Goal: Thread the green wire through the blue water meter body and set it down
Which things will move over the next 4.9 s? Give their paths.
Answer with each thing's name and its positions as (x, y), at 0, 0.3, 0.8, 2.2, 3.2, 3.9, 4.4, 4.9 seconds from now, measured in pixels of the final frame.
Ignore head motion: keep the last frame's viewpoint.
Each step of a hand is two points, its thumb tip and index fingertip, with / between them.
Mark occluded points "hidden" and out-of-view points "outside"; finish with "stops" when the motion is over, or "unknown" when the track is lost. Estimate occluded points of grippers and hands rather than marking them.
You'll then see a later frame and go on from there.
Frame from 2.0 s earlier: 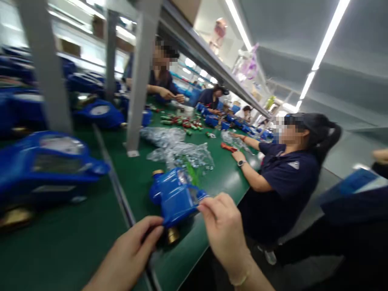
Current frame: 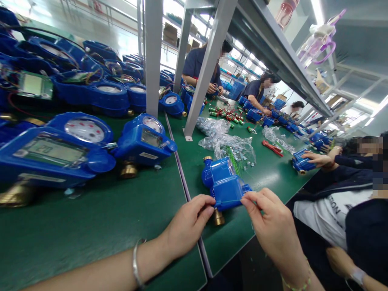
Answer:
thin green wire: (230, 200) (231, 200) (230, 199) (230, 200) (231, 199) (230, 203) (229, 198) (235, 191)
left hand: (213, 208)/(217, 205) (213, 208)/(217, 204) (213, 208)/(217, 205) (213, 209)/(217, 204) (213, 211)/(221, 202) (213, 208)/(216, 202) (217, 211)/(219, 211) (220, 209)/(217, 216)
right hand: (246, 201)/(242, 201) (246, 201)/(243, 202) (245, 200)/(242, 200) (246, 202)/(242, 202) (246, 200)/(242, 202) (244, 202)/(242, 207) (241, 203)/(239, 195) (244, 187)/(246, 195)

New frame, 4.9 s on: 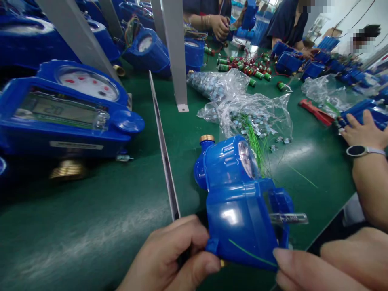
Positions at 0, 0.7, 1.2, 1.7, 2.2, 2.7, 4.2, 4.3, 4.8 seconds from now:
blue water meter: (238, 202) (232, 199) (225, 198) (219, 200) (216, 201) (218, 199) (244, 205) (243, 202) (250, 210)
thin green wire: (252, 254) (220, 255) (220, 253) (221, 251) (221, 250) (216, 256) outside outside (323, 271)
left hand: (215, 260)/(212, 268) (217, 263)/(211, 279) (216, 262)/(206, 277) (215, 264)/(209, 277) (213, 266)/(206, 281) (214, 265)/(208, 278) (233, 212)/(289, 179) (256, 226)/(286, 160) (289, 214)/(271, 152)
right hand: (284, 265)/(286, 267) (247, 239)/(247, 251) unknown

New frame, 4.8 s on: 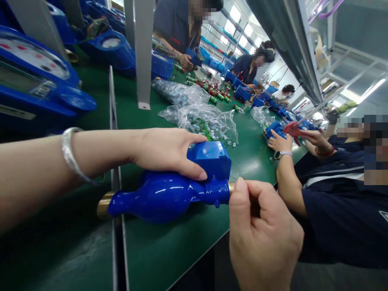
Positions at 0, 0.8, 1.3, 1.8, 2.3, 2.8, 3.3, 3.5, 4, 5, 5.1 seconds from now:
blue water meter: (185, 183) (185, 182) (184, 183) (185, 183) (186, 185) (188, 186) (184, 198) (180, 211) (147, 200) (131, 178) (129, 175)
thin green wire: (223, 209) (226, 162) (225, 162) (223, 163) (225, 165) (227, 170) (236, 214) hidden hidden hidden hidden
left hand: (208, 176)/(208, 144) (207, 178)/(206, 151) (207, 178)/(205, 154) (206, 181)/(207, 146) (206, 183)/(207, 146) (206, 186)/(207, 147) (184, 209)/(204, 152) (148, 216)/(188, 201) (32, 237)/(112, 161) (24, 194)/(32, 143) unknown
right hand: (242, 188)/(237, 196) (229, 173)/(228, 184) (226, 174)/(225, 182) (226, 172)/(227, 178) (229, 174)/(230, 176) (231, 178)/(231, 180) (255, 219)/(244, 218) (247, 214)/(231, 216) (184, 252)/(169, 239) (124, 274)/(125, 271) outside

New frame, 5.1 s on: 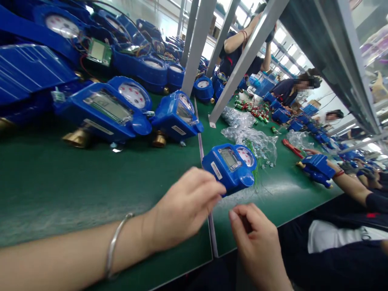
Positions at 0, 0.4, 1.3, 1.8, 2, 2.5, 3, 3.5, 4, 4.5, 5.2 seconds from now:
thin green wire: hidden hidden (224, 197) (224, 198) (225, 197) (221, 198) (226, 211) (228, 221) (229, 222) (224, 222) (222, 220)
small pale-blue plastic seal: hidden hidden hidden hidden hidden hidden (239, 242) (235, 235) (235, 232) (232, 232) (228, 233)
left hand: (216, 195)/(223, 186) (219, 226)/(224, 228) (212, 202)/(212, 213) (214, 202)/(215, 209) (215, 202)/(221, 200) (218, 200)/(220, 207) (199, 256)/(195, 266) (230, 235)/(223, 231) (228, 233)/(225, 244) (222, 228)/(218, 241) (222, 229)/(219, 240)
right hand: (235, 216)/(231, 223) (231, 226)/(229, 237) (237, 201)/(237, 200) (235, 200)/(234, 199) (237, 201)/(235, 197) (228, 206)/(224, 198) (242, 226)/(238, 221) (248, 228)/(242, 225) (239, 243)/(242, 234) (235, 241)/(238, 230) (227, 244)/(239, 228)

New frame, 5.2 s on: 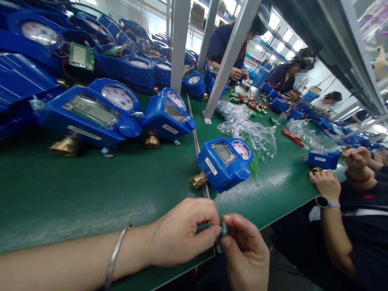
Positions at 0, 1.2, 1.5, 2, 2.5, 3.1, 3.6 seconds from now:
thin green wire: (218, 217) (219, 213) (218, 214) (219, 212) (221, 206) (219, 206) (219, 204)
small pale-blue plastic seal: (224, 230) (224, 228) (224, 231) (225, 226) (224, 220) (220, 217) (219, 214)
left hand: (218, 226)/(215, 238) (215, 225)/(215, 237) (215, 227)/(214, 239) (215, 220)/(213, 220) (226, 218)/(224, 218) (225, 215)/(216, 222) (220, 209)/(223, 213)
right hand: (224, 241)/(235, 224) (224, 239)/(237, 223) (223, 241)/(238, 226) (226, 238)/(246, 216) (225, 231)/(247, 212) (220, 231)/(217, 220) (219, 221)/(211, 227)

